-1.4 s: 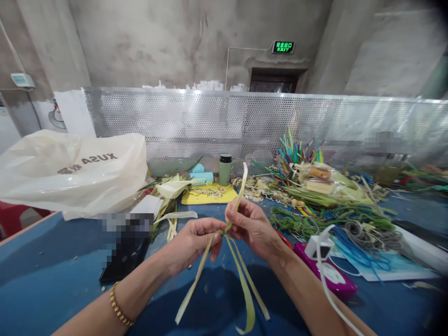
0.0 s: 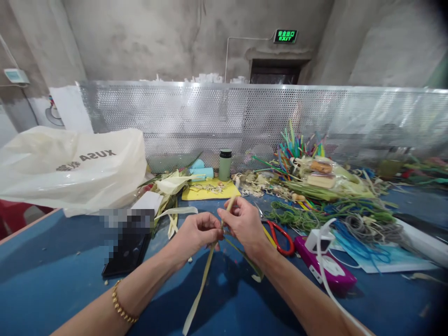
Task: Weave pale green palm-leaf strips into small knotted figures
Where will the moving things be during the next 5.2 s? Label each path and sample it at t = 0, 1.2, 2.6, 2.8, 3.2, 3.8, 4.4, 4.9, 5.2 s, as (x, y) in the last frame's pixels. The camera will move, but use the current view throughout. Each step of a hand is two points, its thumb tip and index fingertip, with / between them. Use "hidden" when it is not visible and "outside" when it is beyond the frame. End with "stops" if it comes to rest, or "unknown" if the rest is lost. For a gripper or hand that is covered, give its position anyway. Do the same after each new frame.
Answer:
knotted pale green palm-leaf strips: (221, 230) (213, 238) (212, 253) (207, 253) (207, 258) (202, 244) (216, 223) (207, 219) (209, 220)
left hand: (226, 232)/(220, 231) (222, 222)/(217, 231) (221, 218)/(216, 229) (216, 214)/(217, 227) (219, 216)/(218, 231) (205, 205)/(205, 216) (221, 224)/(217, 232) (213, 217)/(214, 216) (214, 221)/(210, 227)
right hand: (218, 208)/(225, 209) (217, 212)/(221, 219) (218, 208)/(221, 219) (218, 209)/(220, 220) (214, 206)/(219, 216) (202, 228)/(214, 238) (220, 204)/(221, 222) (220, 221)/(216, 228) (224, 217)/(217, 219)

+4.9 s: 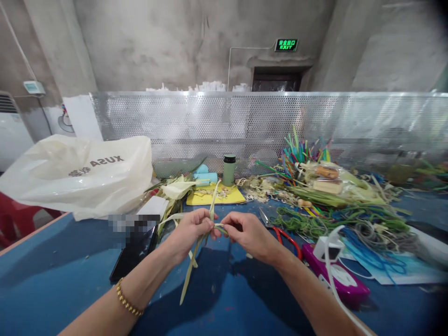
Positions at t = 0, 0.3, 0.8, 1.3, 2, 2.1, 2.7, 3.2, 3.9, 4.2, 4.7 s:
left hand: (219, 223)/(220, 223) (220, 227)/(216, 233) (216, 219)/(212, 222) (218, 225)/(216, 233) (217, 224)/(216, 236) (218, 223)/(216, 236) (219, 220)/(218, 233) (221, 221)/(217, 233) (223, 226)/(220, 233) (222, 225)/(219, 235) (220, 223)/(216, 231)
right hand: (226, 227)/(222, 234) (229, 223)/(223, 225) (228, 212)/(225, 218) (223, 222)/(219, 227) (221, 219)/(220, 220) (225, 214)/(222, 217) (231, 205)/(230, 218) (225, 217)/(223, 227) (227, 224)/(225, 235) (224, 223)/(223, 226) (231, 210)/(228, 214)

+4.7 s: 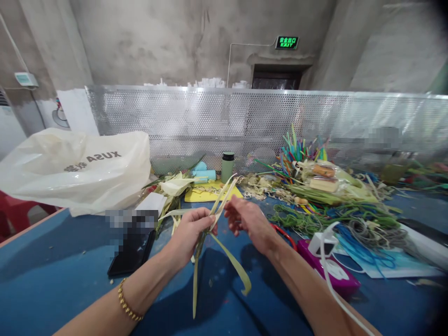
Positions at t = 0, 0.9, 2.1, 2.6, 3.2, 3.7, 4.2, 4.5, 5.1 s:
knotted pale green palm-leaf strips: (214, 221) (209, 221) (209, 218) (208, 215) (211, 219) (214, 222) (215, 221) (212, 221) (200, 218)
left hand: (218, 218)/(214, 226) (215, 213)/(210, 220) (215, 216)/(211, 221) (214, 216)/(210, 221) (216, 218)/(214, 224) (219, 221)/(214, 227) (222, 223)/(213, 229) (215, 227)/(210, 229) (205, 215)/(206, 215)
right hand: (229, 205)/(226, 210) (214, 227)/(216, 238) (237, 223)/(232, 219) (236, 227)/(226, 214) (223, 223)/(221, 220) (223, 228)/(221, 232) (222, 221)/(223, 227) (229, 226)/(224, 229) (231, 235)/(227, 236)

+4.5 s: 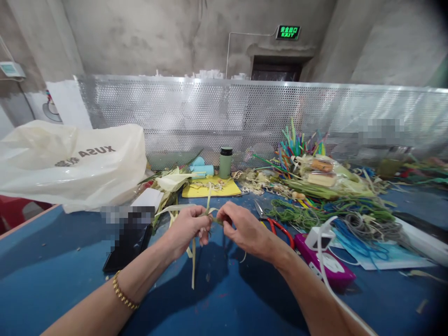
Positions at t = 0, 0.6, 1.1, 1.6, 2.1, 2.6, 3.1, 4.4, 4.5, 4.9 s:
knotted pale green palm-leaf strips: (209, 217) (197, 214) (200, 215) (214, 212) (214, 212) (214, 212) (215, 213) stops
left hand: (212, 223)/(208, 225) (202, 211)/(203, 211) (206, 212)/(207, 214) (217, 215)/(222, 217) (217, 215)/(218, 221) (217, 217)/(217, 223) (218, 219)/(216, 225) (222, 219)/(221, 222) (221, 217)/(221, 221) (218, 216)/(218, 220)
right hand: (227, 222)/(222, 224) (228, 231)/(225, 232) (249, 225)/(252, 231) (224, 215)/(226, 211) (228, 218)/(217, 214) (227, 218)/(222, 218) (232, 221)/(224, 225) (226, 224)/(220, 224) (226, 223)/(221, 222) (222, 222)/(224, 222)

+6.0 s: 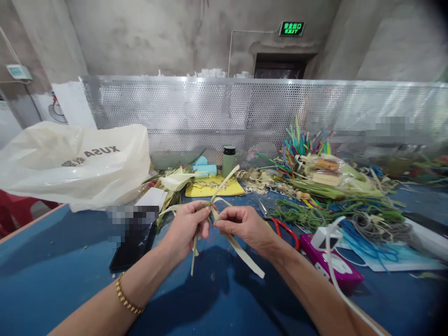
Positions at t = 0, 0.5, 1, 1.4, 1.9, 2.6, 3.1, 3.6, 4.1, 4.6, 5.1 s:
knotted pale green palm-leaf strips: (213, 210) (215, 214) (219, 217) (220, 214) (222, 219) (221, 216) (224, 215) (230, 224) (238, 233) (236, 231) (219, 208)
left hand: (214, 207)/(215, 213) (219, 207)/(219, 216) (224, 216)/(221, 226) (223, 215)/(221, 219) (225, 221)/(224, 227) (226, 223)/(215, 228) (224, 222)/(218, 227) (229, 228)/(229, 232) (238, 237)/(241, 245) (239, 238)/(243, 239) (222, 212)/(222, 210)
right hand: (216, 224)/(219, 228) (217, 220)/(224, 230) (224, 213)/(225, 222) (224, 214)/(226, 222) (229, 209)/(225, 208) (225, 211)/(223, 215) (231, 205)/(228, 217) (235, 198)/(239, 215) (232, 199)/(232, 208) (233, 202)/(230, 201) (242, 193)/(242, 202)

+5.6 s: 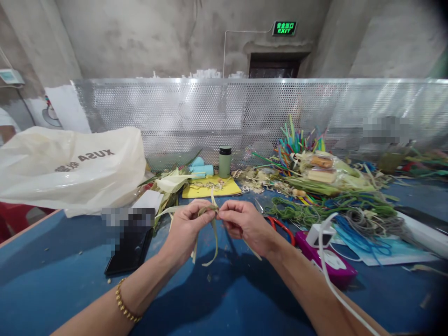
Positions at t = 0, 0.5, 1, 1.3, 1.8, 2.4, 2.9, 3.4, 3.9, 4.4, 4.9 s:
knotted pale green palm-leaf strips: (215, 211) (220, 216) (225, 210) (219, 213) (223, 217) (218, 219) (222, 222) (220, 223) (222, 229) (225, 240) (226, 234)
left hand: (215, 212)/(217, 212) (221, 221)/(222, 220) (221, 225)/(221, 227) (223, 218)/(222, 230) (221, 218)/(221, 225) (221, 218)/(220, 226) (226, 225)/(224, 233) (223, 219)/(220, 230) (225, 232)/(221, 239) (230, 249)/(225, 254) (230, 241)/(225, 246)
right hand: (219, 212)/(223, 219) (220, 207)/(227, 214) (227, 200)/(235, 211) (221, 207)/(228, 218) (222, 209)/(226, 219) (216, 207)/(217, 219) (218, 206)/(217, 209) (216, 211)/(218, 211) (222, 204)/(225, 208) (210, 216)/(217, 220) (211, 208)/(219, 210)

